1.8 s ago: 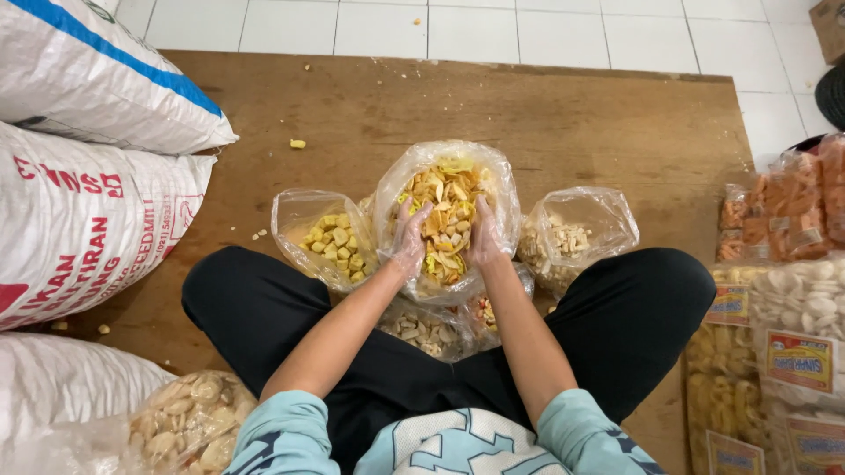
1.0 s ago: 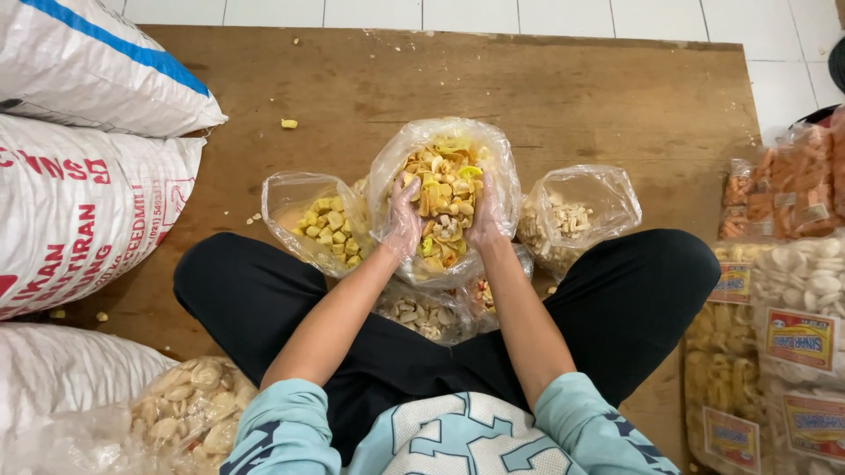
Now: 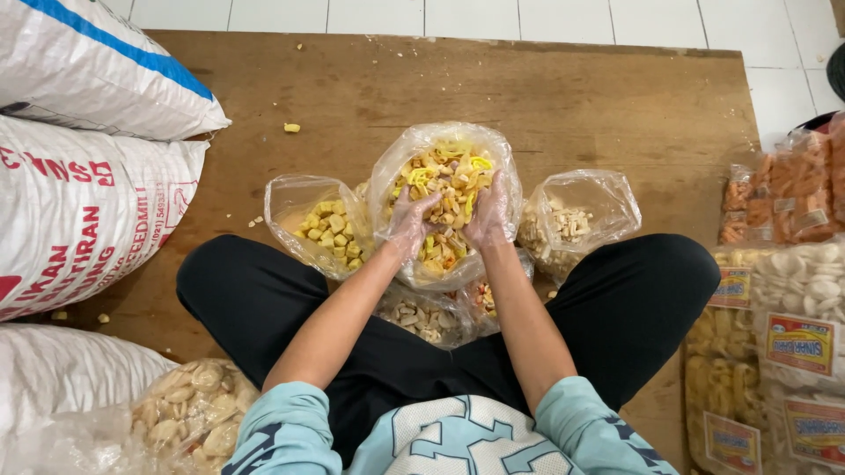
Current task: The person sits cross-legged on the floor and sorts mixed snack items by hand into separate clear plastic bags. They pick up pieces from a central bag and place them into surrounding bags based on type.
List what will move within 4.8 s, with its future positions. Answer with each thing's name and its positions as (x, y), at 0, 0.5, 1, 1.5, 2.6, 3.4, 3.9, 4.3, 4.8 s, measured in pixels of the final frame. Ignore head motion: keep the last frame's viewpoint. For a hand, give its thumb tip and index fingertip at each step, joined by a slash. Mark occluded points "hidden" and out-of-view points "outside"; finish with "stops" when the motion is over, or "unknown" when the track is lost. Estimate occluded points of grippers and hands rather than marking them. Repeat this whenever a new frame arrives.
left hand: (439, 196)/(414, 182) (444, 208)/(410, 173) (444, 204)/(421, 157) (434, 188)/(430, 167) (428, 200)/(417, 184) (434, 199)/(436, 199) (427, 191)/(430, 190) (431, 192)/(433, 192) (439, 182)/(441, 183)
right hand: (504, 184)/(457, 175) (506, 180)/(464, 173) (468, 171)/(483, 160) (462, 183)/(472, 171) (452, 197)/(455, 182) (436, 200)/(434, 185) (439, 199)/(432, 177) (431, 195)/(434, 188) (441, 191)/(448, 190)

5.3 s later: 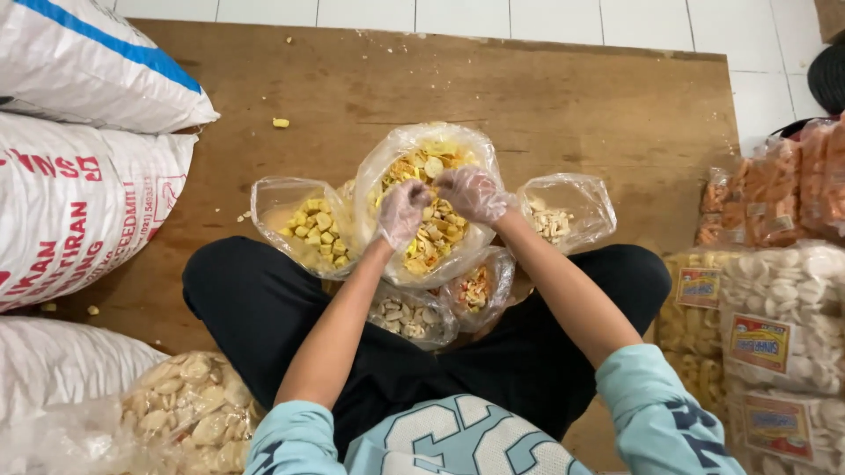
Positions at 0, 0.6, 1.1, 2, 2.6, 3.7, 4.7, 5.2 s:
small orange snack piece: (433, 189) (486, 233) (494, 267) (497, 275) hidden hidden hidden hidden
left hand: (432, 193)/(434, 193) (482, 248)/(483, 246) (498, 284)/(491, 283) (510, 285)/(497, 281) (428, 221)/(439, 216) (443, 220)/(441, 232) (440, 220)/(438, 227) (431, 198)/(433, 195)
right hand: (429, 196)/(433, 189) (486, 240)/(487, 241) (506, 287)/(517, 280) (494, 288)/(504, 280) (457, 212)/(456, 204) (447, 208)/(449, 213) (445, 208)/(453, 199) (434, 204)/(433, 199)

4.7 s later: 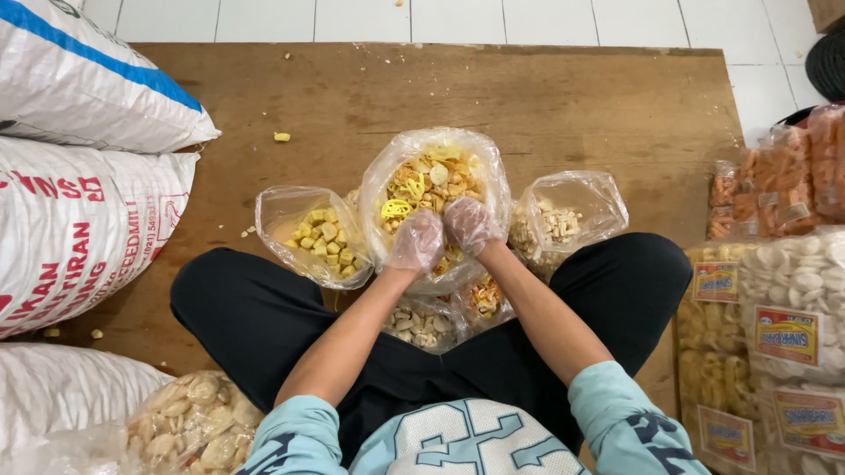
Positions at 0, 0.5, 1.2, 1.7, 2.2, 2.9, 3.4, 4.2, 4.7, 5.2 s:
small white cracker piece: hidden (433, 203) (434, 202) (434, 200) (436, 199) (447, 202) (508, 203) (600, 191) hidden hidden
left hand: (440, 227)/(438, 233) (430, 205)/(432, 203) (429, 204)/(429, 199) (435, 204)/(433, 200) (438, 202)/(434, 197) (444, 203)/(446, 196) (506, 210)/(505, 203) (598, 200)/(597, 193) (536, 173)/(539, 168) (427, 230)/(427, 220)
right hand: (445, 216)/(452, 207) (433, 211)/(432, 206) (431, 204)/(431, 201) (431, 201)/(431, 196) (432, 203)/(433, 199) (447, 206)/(445, 206) (509, 206)/(512, 198) (598, 195)/(608, 193) (598, 188)/(600, 183) (439, 218)/(449, 210)

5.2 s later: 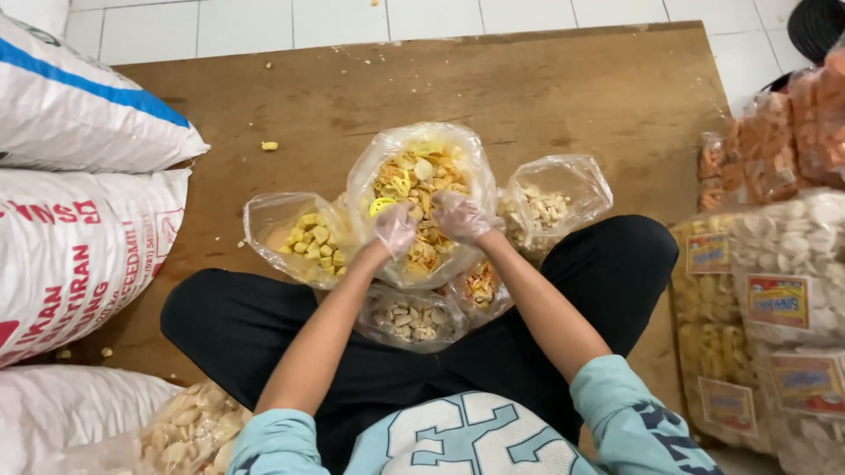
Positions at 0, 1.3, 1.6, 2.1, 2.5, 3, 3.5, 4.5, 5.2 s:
small pale cracker piece: hidden hidden hidden hidden hidden hidden hidden (430, 179) (539, 174)
left hand: (417, 226)/(417, 216) (419, 234)/(422, 244) (406, 216)/(407, 217) (417, 219)/(420, 207) (422, 225)/(424, 237) (406, 218)/(407, 225) (414, 214)/(418, 211) (429, 184)/(425, 176) (537, 181)/(534, 174)
right hand: (427, 214)/(436, 204) (427, 208)/(434, 215) (427, 179)/(443, 161) (436, 195)/(428, 186) (434, 198)/(424, 204) (425, 198)/(419, 200) (439, 171)/(435, 171) (425, 189)/(429, 177) (524, 184)/(534, 173)

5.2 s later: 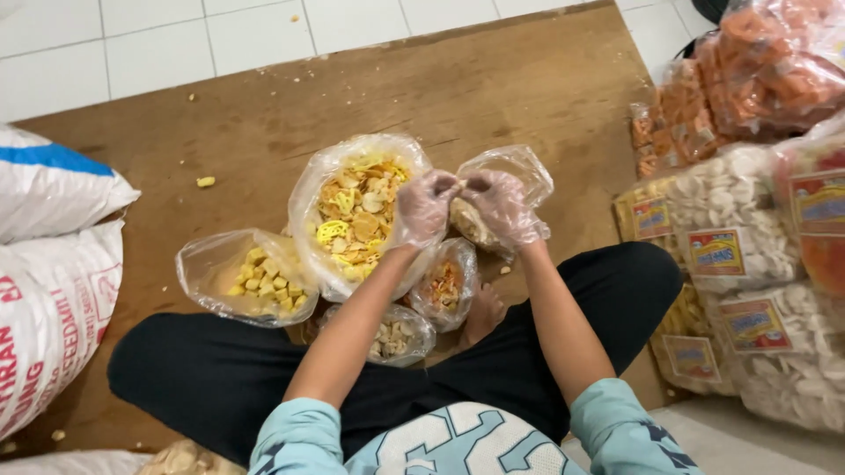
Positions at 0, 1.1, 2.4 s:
left hand: (462, 191)/(458, 184) (370, 225)/(354, 212) (345, 218)/(328, 231)
right hand: (450, 196)/(458, 183) (371, 227)/(374, 208) (359, 223)/(395, 234)

